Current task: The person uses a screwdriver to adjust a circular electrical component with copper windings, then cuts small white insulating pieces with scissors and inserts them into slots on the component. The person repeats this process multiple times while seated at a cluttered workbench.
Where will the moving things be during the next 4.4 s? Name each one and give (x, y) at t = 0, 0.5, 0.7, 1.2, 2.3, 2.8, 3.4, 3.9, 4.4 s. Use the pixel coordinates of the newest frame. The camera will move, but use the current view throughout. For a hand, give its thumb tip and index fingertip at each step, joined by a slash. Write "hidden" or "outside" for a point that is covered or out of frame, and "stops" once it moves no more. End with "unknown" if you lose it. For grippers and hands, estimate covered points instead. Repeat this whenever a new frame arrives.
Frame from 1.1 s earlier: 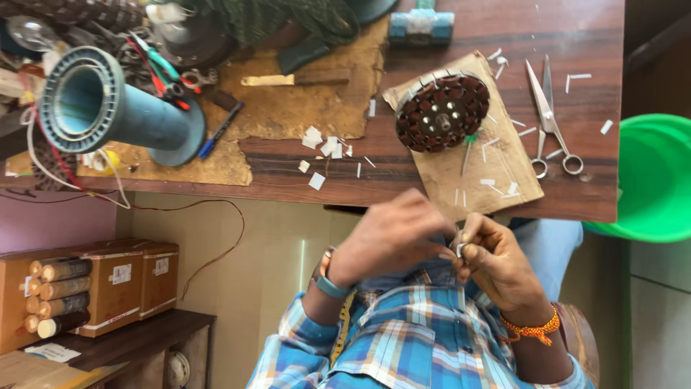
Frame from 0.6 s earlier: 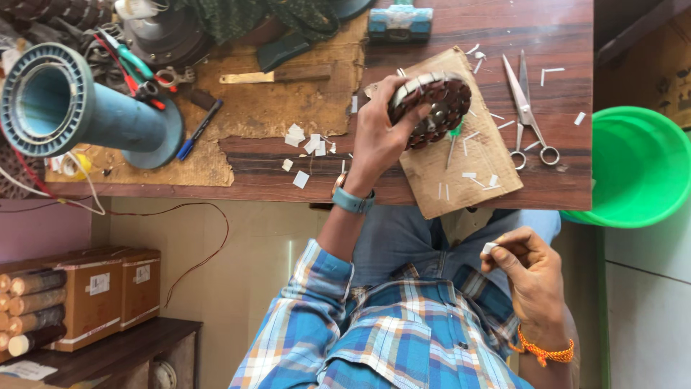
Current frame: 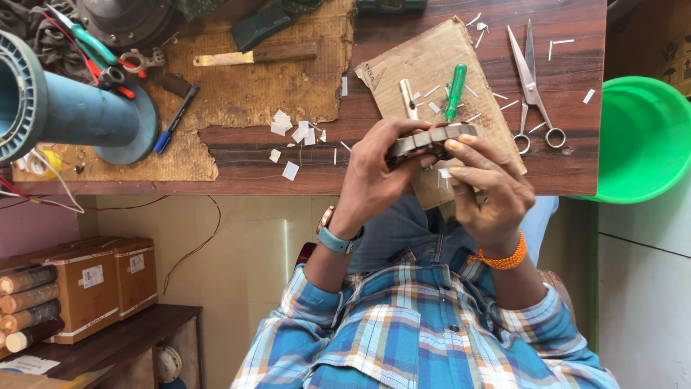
round slotted stator with copper windings: (430, 144) (435, 144) (433, 138) (439, 138) (442, 128) (451, 129) (449, 135) stops
small white insulating paper piece: (445, 173) (437, 167) (440, 163) (462, 140) (451, 122) (479, 126) (475, 136) (469, 144) (466, 138)
left hand: (429, 159)/(426, 124) (426, 162)/(444, 114) (423, 154)/(439, 111) (440, 150)/(454, 106) (445, 135)/(459, 92) (447, 139)/(464, 96) (450, 145)/(465, 105) (454, 151)/(469, 105) (452, 151)/(467, 105)
right hand: (446, 165)/(458, 168) (443, 165)/(457, 163) (447, 157)/(460, 157) (465, 136)/(479, 131) (458, 128)/(462, 115) (488, 124)/(500, 112) (486, 126)/(498, 131) (473, 135)/(486, 136) (473, 135)/(483, 135)

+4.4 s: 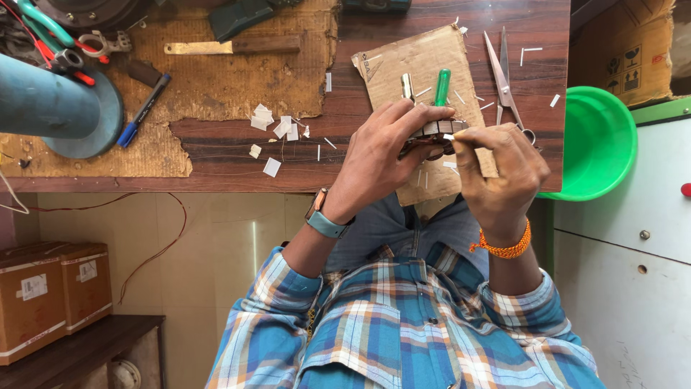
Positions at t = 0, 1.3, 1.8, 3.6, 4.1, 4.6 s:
round slotted stator with copper windings: (432, 135) (430, 142) (445, 138) (413, 142) (416, 134) (369, 99)
left hand: (434, 150)/(450, 105) (434, 157)/(443, 123) (447, 154)/(452, 119) (413, 147)/(401, 128) (413, 118)/(398, 96) (371, 40)/(345, 41)
right hand: (454, 135)/(465, 134) (452, 152)/(458, 144) (459, 152)/(463, 144) (415, 143)/(425, 115) (421, 139)/(449, 115) (454, 213)/(449, 208)

